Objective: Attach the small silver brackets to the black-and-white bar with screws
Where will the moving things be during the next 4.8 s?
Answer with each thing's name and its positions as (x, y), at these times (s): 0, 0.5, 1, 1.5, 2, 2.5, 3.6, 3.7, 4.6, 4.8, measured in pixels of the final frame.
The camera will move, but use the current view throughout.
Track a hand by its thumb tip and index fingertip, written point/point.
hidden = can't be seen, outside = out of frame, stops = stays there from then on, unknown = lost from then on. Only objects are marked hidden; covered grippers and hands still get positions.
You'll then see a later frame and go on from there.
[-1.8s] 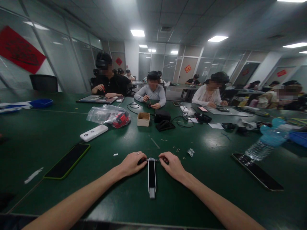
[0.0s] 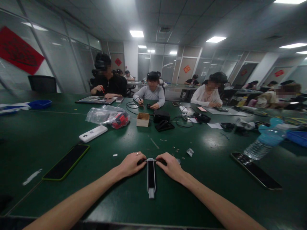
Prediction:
right hand: (157, 162)/(156, 160) (157, 162)/(155, 160) (157, 162)/(155, 160) (156, 163)/(155, 160) (156, 162)/(154, 160) (155, 163)/(154, 161) (184, 157)/(182, 157) (184, 157)/(182, 158) (183, 160)/(182, 160) (180, 152)/(177, 151)

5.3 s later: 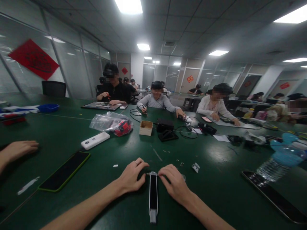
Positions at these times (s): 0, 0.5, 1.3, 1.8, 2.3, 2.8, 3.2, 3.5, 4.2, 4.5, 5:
left hand: (145, 175)/(149, 169) (151, 184)/(153, 184) (149, 179)/(153, 177) (144, 176)/(147, 174) (145, 176)/(147, 174) (147, 177)/(149, 174) stops
right hand: (161, 175)/(158, 176) (157, 186)/(154, 186) (157, 180)/(158, 179) (164, 177)/(162, 175) (162, 177)/(160, 175) (161, 176)/(159, 176) (159, 177)/(158, 174) (159, 178)/(158, 174) (181, 162)/(179, 159) (180, 160)/(179, 160) (173, 163)/(172, 164)

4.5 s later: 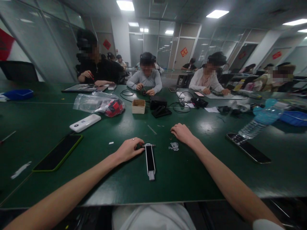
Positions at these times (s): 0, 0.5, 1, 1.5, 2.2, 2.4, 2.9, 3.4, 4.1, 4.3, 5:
right hand: (172, 132)/(171, 132) (165, 134)/(165, 135) (157, 147)/(154, 145) (156, 147)/(154, 146) (155, 148)/(153, 146) (155, 149)/(153, 145) (155, 148)/(153, 146) (154, 149)/(153, 145) (154, 148)/(153, 147) (154, 148)/(152, 146) (176, 133)/(174, 133)

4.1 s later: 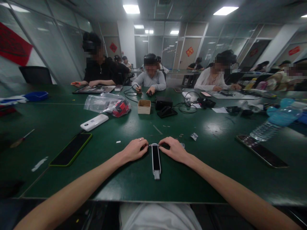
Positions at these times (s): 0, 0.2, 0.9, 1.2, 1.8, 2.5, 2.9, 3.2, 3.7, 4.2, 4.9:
left hand: (147, 147)/(148, 147) (148, 147)/(148, 147) (147, 146)/(148, 147) (147, 146)/(148, 147) (147, 147)/(148, 147) (150, 149)/(152, 146) (155, 155)/(154, 154) (148, 149)/(149, 149) (145, 145)/(146, 146) stops
right hand: (160, 147)/(159, 146) (160, 147)/(158, 146) (183, 133)/(180, 133) (184, 135)/(181, 134) (182, 138)/(183, 140) (160, 148)/(157, 149) (156, 154)/(156, 155) (161, 148)/(160, 147) (163, 147)/(162, 146) stops

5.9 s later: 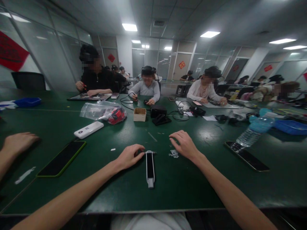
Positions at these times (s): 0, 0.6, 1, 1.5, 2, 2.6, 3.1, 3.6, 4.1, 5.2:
small silver bracket: (175, 153) (176, 152) (157, 151) (144, 151) (140, 151) (140, 153) (140, 152) (140, 151) (142, 153) (142, 154)
left hand: (144, 154)/(145, 151) (142, 151)/(144, 150) (148, 163)/(148, 158) (140, 151)/(139, 155) (138, 150)/(135, 155) (139, 150)/(136, 157) (139, 149)/(136, 156) (139, 148)/(135, 155) (142, 151)/(138, 158) (143, 154)/(144, 154)
right hand: (171, 139)/(169, 138) (177, 149)/(179, 152) (160, 150)/(161, 154) (153, 159)/(152, 157) (157, 155)/(155, 153) (157, 154)/(155, 154) (157, 155)/(156, 155) (157, 155)/(156, 155) (157, 155)/(156, 155) (183, 140)/(188, 140)

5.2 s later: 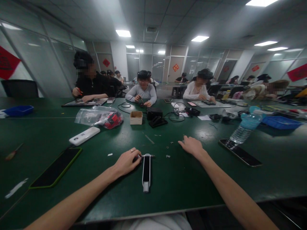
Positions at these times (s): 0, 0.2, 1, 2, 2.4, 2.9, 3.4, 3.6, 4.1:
small silver bracket: (183, 140) (183, 140) (156, 156) (154, 158) stops
right hand: (179, 141)/(184, 141) (178, 142)/(182, 140) (160, 157)/(159, 156) (157, 162)/(154, 163) (157, 160)/(154, 160) (154, 157)/(152, 156) (166, 145)/(164, 145) (172, 143)/(169, 142) (174, 144)/(171, 142)

